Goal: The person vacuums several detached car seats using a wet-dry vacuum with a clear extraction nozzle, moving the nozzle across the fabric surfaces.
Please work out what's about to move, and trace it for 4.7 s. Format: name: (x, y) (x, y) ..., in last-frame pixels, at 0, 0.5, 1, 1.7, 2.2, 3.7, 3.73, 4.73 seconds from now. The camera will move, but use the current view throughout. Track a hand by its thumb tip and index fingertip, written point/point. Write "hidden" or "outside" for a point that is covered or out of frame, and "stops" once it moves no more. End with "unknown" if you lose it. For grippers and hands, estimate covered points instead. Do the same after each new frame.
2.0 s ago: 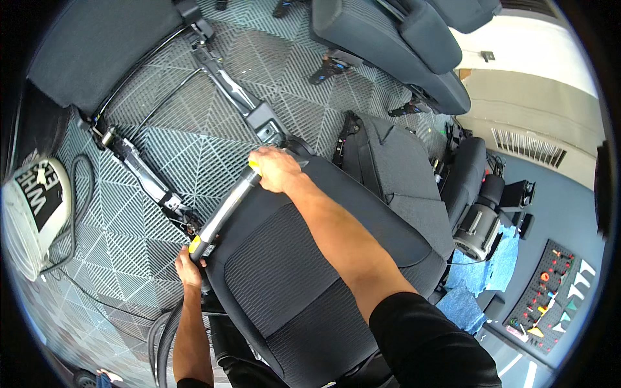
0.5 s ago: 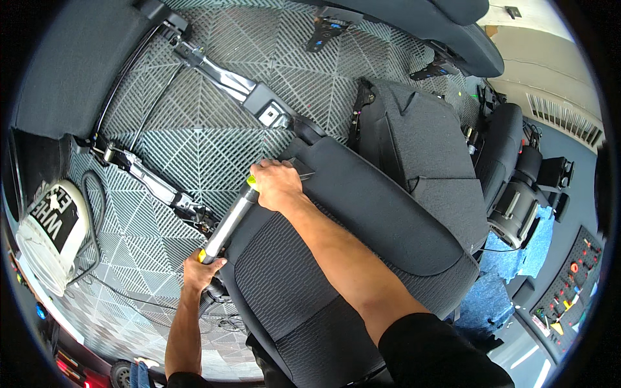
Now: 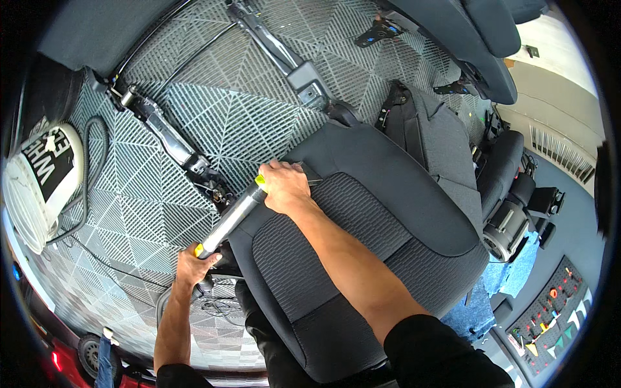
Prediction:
vacuum wand with clear nozzle and hose: (234, 217) (212, 247) (200, 266) (217, 261) (286, 186) (256, 223) (255, 226) (211, 280)
left hand: (220, 255)/(203, 256) (205, 284)/(189, 283) (196, 301)/(183, 298) (199, 304)/(187, 304) (252, 232)/(228, 237) (232, 270)/(214, 265) (230, 271)/(213, 266) (199, 313)/(186, 308)
right hand: (273, 191)/(265, 176) (243, 222)/(236, 208) (225, 243)/(219, 228) (251, 238)/(241, 212) (334, 166)/(331, 141) (304, 200)/(300, 181) (303, 202)/(299, 182) (242, 261)/(234, 245)

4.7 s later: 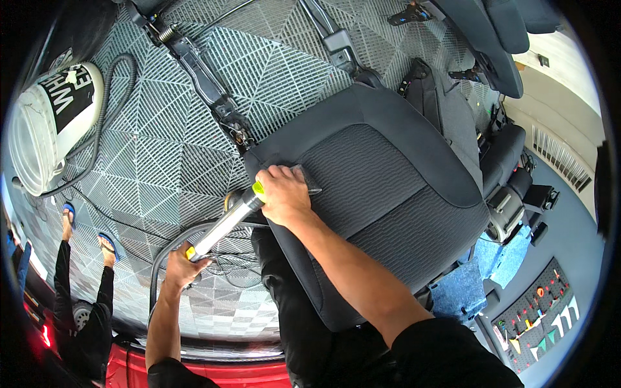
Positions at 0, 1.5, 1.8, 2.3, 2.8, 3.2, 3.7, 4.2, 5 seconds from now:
vacuum wand with clear nozzle and hose: (230, 221) (280, 171) (300, 173) (295, 186) (287, 195) (273, 208) (245, 233) (225, 251) (191, 281)
left hand: (210, 261)/(196, 255) (249, 219)/(222, 220) (254, 199)/(242, 213) (251, 213)/(241, 224) (244, 225)/(233, 233) (232, 239)/(222, 245) (209, 261)/(203, 264) (191, 278)/(186, 279) (156, 306)/(156, 306)
right hand: (266, 200)/(262, 181) (300, 150)/(319, 139) (324, 137)/(329, 141) (316, 151)/(323, 154) (306, 160)/(314, 163) (291, 174)/(300, 176) (261, 198)/(271, 198) (235, 220)/(245, 220) (196, 260)/(207, 257)

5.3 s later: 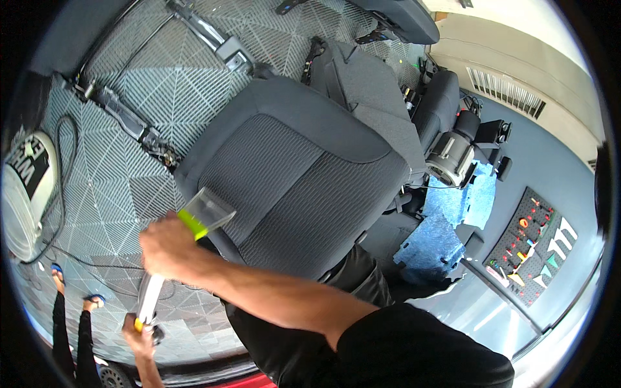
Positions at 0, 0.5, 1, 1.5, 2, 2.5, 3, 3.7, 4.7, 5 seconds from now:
vacuum wand with clear nozzle and hose: (155, 279) (254, 151) (258, 155) (259, 164) (254, 175) (234, 211) (219, 238) (201, 265) (189, 298) (188, 304)
left hand: (146, 321)/(144, 322) (216, 206)/(202, 218) (207, 220)/(202, 219) (208, 233)/(203, 239) (206, 244)/(204, 247) (194, 271)/(191, 272) (183, 292)/(182, 290) (168, 313)/(174, 308) (159, 323)/(170, 326) (159, 328)/(171, 331)
right hand: (151, 255)/(159, 251) (269, 116)/(274, 113) (277, 120)/(279, 118) (274, 126)/(279, 127) (266, 138)/(273, 139) (246, 171)/(254, 172) (226, 196)/(235, 198) (199, 235)/(208, 234) (180, 274)/(188, 272) (178, 283)/(187, 281)

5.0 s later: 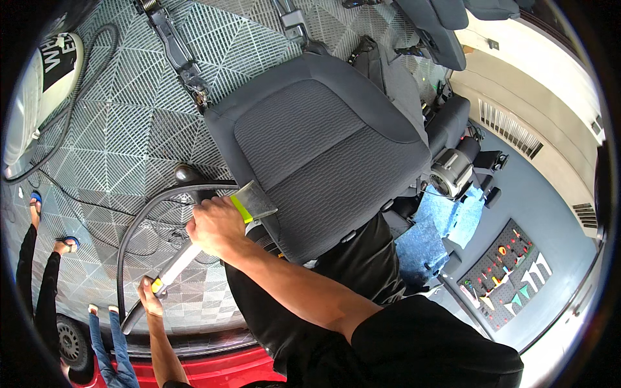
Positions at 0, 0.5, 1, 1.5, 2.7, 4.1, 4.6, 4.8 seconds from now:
vacuum wand with clear nozzle and hose: (188, 253) (185, 260) (282, 203) (352, 158) (304, 199) (220, 264) (204, 285) (198, 294)
left hand: (142, 279)/(153, 286) (144, 284)/(155, 292) (201, 256)/(214, 262) (278, 198)/(274, 216) (237, 244)/(234, 258) (168, 298)/(171, 301) (156, 314)/(165, 316) (152, 322)/(160, 325)
right hand: (193, 220)/(202, 221) (186, 232)/(195, 230) (306, 162)/(316, 164) (374, 131)/(374, 133) (324, 164)/(329, 167) (233, 233)/(241, 235) (211, 258)/(220, 258) (202, 270)/(211, 268)

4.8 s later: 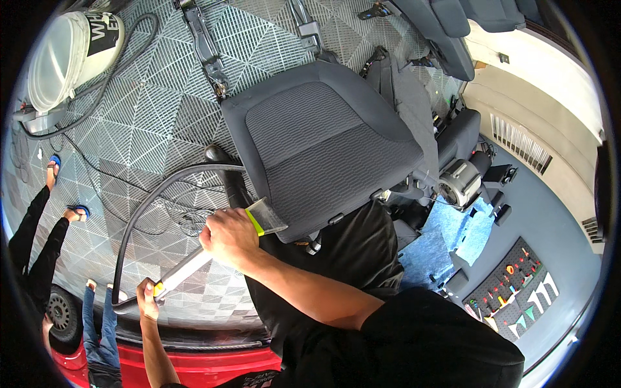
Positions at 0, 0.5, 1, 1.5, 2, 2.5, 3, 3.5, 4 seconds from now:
vacuum wand with clear nozzle and hose: (197, 260) (224, 251) (353, 165) (354, 173) (325, 193) (277, 217) (236, 246) (213, 262) (198, 274)
left hand: (147, 283)/(154, 291) (166, 293)/(167, 287) (288, 202)/(266, 213) (292, 211)/(267, 222) (260, 235)/(245, 243) (208, 253)/(205, 262) (175, 267)/(181, 280) (159, 281)/(161, 295) (149, 295)/(153, 305)
right hand: (206, 229)/(214, 230) (245, 214)/(255, 213) (377, 140)/(381, 143) (378, 146)/(381, 150) (351, 161)/(357, 166) (304, 182)/(311, 186) (256, 211)/(264, 212) (226, 230)/(234, 232) (208, 244)/(215, 243)

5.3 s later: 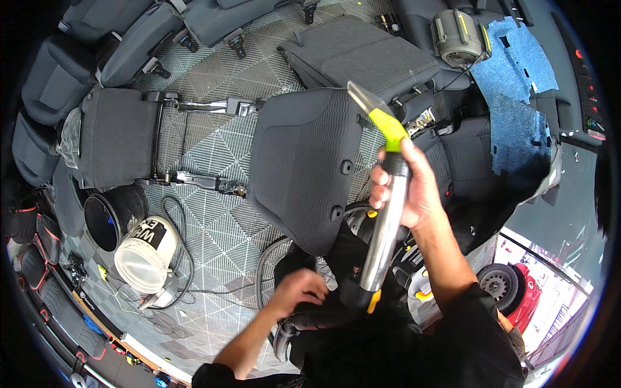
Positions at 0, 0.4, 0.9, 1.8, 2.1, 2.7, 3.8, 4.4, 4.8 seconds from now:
vacuum wand with clear nozzle and hose: (391, 199) (428, 234) (439, 229) (341, 239) (345, 225) (343, 217) (357, 226) (344, 222) (344, 225)
dark gray car seat with long metal rails: (301, 165) (299, 159) (306, 147) (333, 126) (333, 126) (329, 121) (343, 123) (332, 109) (338, 123)
left hand: (312, 276)/(322, 276) (297, 223)/(315, 228) (300, 196)/(314, 200) (330, 231)/(334, 220) (340, 224)/(347, 234) (341, 224)/(346, 237) (341, 160)/(309, 145) (347, 129)/(299, 103) (349, 148)/(316, 103)
right hand: (414, 139)/(382, 154) (469, 186)/(431, 172) (459, 177)/(448, 171) (336, 204)/(344, 194) (337, 192)/(360, 160) (315, 140)/(350, 105) (353, 260)/(349, 246) (354, 235)/(337, 250) (350, 236)/(335, 252)

